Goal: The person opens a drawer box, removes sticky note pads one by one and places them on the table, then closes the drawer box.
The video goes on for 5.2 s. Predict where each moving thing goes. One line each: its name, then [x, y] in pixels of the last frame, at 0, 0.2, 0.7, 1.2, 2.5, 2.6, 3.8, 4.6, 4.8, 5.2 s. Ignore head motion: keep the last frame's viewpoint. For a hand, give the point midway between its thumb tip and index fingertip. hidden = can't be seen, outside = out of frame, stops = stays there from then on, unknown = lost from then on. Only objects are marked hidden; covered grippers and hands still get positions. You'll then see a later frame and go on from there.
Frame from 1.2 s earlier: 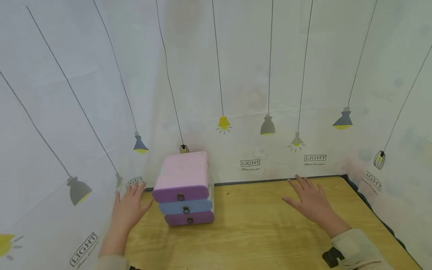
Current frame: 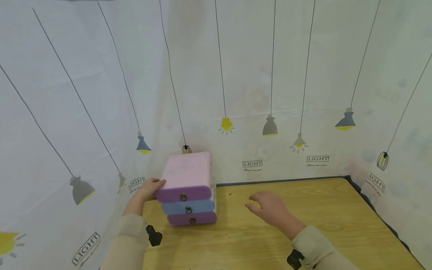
purple drawer: [184, 195] [184, 195] [184, 195] [184, 195] [183, 201] [182, 203] [180, 214] [180, 218] stops
right hand: [246, 200] [238, 204] [211, 210] [190, 211] [188, 209] [188, 211] [190, 231] [189, 239] [189, 243] [190, 247]

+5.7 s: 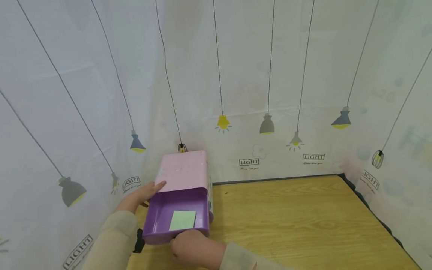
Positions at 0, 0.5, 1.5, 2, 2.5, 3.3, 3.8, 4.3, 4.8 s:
light green sticky note pad: [183, 221] [183, 221] [183, 221] [183, 221] [181, 221] [183, 215] [196, 200] [231, 196] [246, 203]
right hand: [181, 248] [180, 252] [180, 209] [186, 208] [185, 209] [188, 211] [201, 192] [233, 188] [244, 193]

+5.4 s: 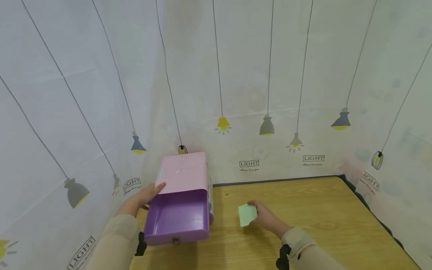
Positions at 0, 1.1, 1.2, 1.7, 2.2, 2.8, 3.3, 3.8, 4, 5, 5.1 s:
purple drawer: [178, 222] [178, 222] [178, 222] [178, 222] [178, 222] [178, 222] [178, 222] [176, 219] [176, 217] [178, 202] [177, 201]
right hand: [247, 210] [249, 209] [248, 208] [246, 207] [243, 206] [222, 213] [209, 229] [207, 229] [207, 226] [206, 199] [205, 198]

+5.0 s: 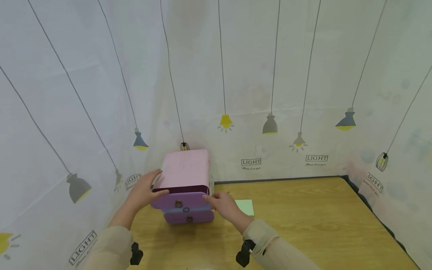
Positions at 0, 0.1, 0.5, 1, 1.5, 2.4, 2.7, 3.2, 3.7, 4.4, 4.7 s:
pink three-drawer box: [186, 181] [186, 181] [186, 181] [186, 181] [187, 181] [201, 180] stops
purple drawer: [180, 200] [179, 199] [181, 196] [199, 193] stops
light blue drawer: [186, 210] [186, 210] [186, 210] [186, 210] [186, 210] [202, 205] [202, 205] [202, 211] [201, 216] [201, 222] [202, 224]
left hand: [169, 178] [169, 180] [174, 182] [175, 179] [177, 178] [192, 177] stops
right hand: [207, 198] [207, 196] [207, 192] [207, 198] [198, 214] [206, 214] [203, 212] [202, 219] [208, 228] [208, 238] [207, 243]

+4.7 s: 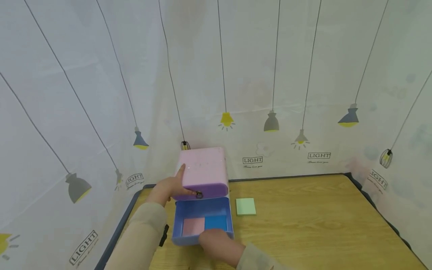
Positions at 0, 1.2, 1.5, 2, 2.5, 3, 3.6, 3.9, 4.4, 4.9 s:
blue sticky note pad: [216, 224] [216, 224] [216, 224] [216, 224] [213, 229] [213, 229] [214, 225] [221, 217] [239, 212] [260, 218]
right hand: [208, 242] [201, 236] [205, 220] [209, 216] [208, 216] [215, 222] [220, 218] [224, 212] [242, 208] [260, 212]

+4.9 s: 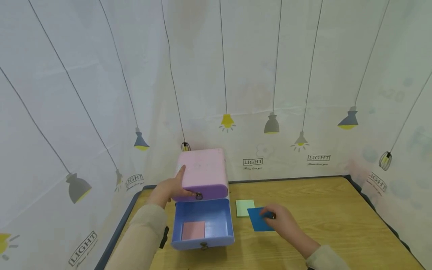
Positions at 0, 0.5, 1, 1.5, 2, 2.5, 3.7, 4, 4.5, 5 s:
blue sticky note pad: [262, 219] [272, 223] [272, 223] [268, 214] [266, 209] stops
right hand: [260, 214] [270, 215] [269, 219] [265, 212] [265, 209] [263, 206] [247, 200] [235, 200] [216, 208] [204, 214]

